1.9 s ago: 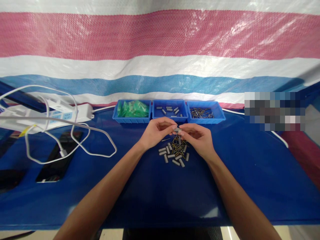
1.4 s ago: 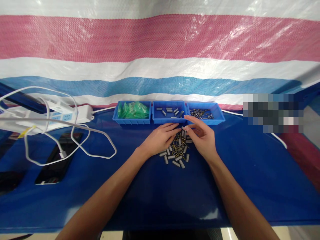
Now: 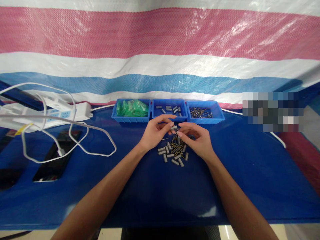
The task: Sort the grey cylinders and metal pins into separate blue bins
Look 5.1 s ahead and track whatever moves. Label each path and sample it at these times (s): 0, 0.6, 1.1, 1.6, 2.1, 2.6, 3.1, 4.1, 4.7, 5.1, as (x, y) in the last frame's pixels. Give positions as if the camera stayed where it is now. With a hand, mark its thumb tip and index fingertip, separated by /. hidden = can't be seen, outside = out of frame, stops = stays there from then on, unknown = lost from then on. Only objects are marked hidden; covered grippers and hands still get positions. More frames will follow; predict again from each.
grey cylinder: (174, 127) (176, 132) (182, 127) hidden hidden hidden hidden hidden hidden hidden
thin metal pin: hidden hidden (175, 131) (178, 127) (176, 130) (176, 131) (177, 130) (194, 119) hidden hidden
left hand: (176, 125)/(176, 119) (176, 125)/(173, 122) (170, 135)/(170, 134) (174, 129)/(172, 127) (176, 131)/(172, 127) (176, 130)/(173, 127) (177, 132)/(174, 128) (173, 132)/(175, 134) (168, 130)/(169, 131) (169, 130)/(169, 132)
right hand: (178, 134)/(178, 126) (177, 135)/(176, 130) (184, 125)/(184, 118) (187, 125)/(186, 121) (179, 132)/(179, 126) (179, 132)/(179, 128) (179, 132)/(179, 128) (195, 120)/(194, 117) (192, 121)/(191, 119) (185, 127)/(183, 123)

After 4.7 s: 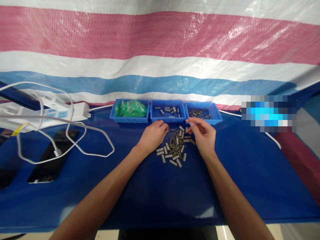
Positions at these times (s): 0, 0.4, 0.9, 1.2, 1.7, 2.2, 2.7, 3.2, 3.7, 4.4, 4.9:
thin metal pin: hidden hidden (173, 133) (175, 132) (192, 120) (192, 119) hidden hidden hidden hidden hidden
thin metal pin: hidden hidden hidden hidden hidden hidden (172, 132) (175, 128) (176, 130) (191, 121) hidden
left hand: (167, 130)/(167, 132) (167, 131)/(168, 133) (171, 134)/(170, 135) (171, 133)/(171, 133) (167, 140)/(165, 141) (164, 142)/(166, 141) (168, 133)/(170, 132) (172, 128)/(171, 126) (176, 131)/(171, 127) (171, 136)/(176, 135) (171, 134)/(173, 132)
right hand: (190, 122)/(189, 120) (183, 128)/(182, 124) (177, 134)/(174, 133) (177, 132)/(176, 131) (193, 121)/(194, 119) (196, 120)/(195, 118) (190, 123)/(188, 121) (180, 130)/(180, 124) (177, 132)/(178, 130) (191, 122)/(192, 118) (192, 122)/(191, 119)

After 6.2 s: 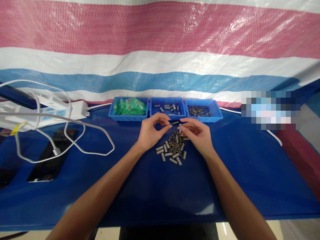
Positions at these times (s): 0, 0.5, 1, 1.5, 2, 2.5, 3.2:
thin metal pin: (175, 123) (175, 127) (177, 125) (193, 116) hidden hidden hidden
left hand: (172, 126)/(169, 121) (173, 129)/(171, 125) (172, 128)/(171, 125) (168, 133)/(177, 135) (172, 133)/(174, 133) (170, 129)/(171, 130) (173, 127)/(170, 125)
right hand: (181, 128)/(181, 121) (178, 129)/(179, 126) (182, 127)/(182, 125) (196, 117)/(196, 115) (192, 120)/(190, 118) (190, 121)/(188, 118) (180, 128)/(181, 123)

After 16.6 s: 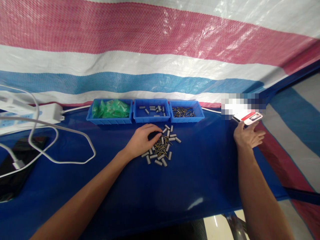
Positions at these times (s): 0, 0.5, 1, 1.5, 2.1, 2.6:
right hand: (241, 123)/(258, 122) (238, 121)/(251, 118) (236, 120)/(249, 116) (231, 115)/(244, 109) (237, 119)/(258, 116) (240, 120)/(263, 118)

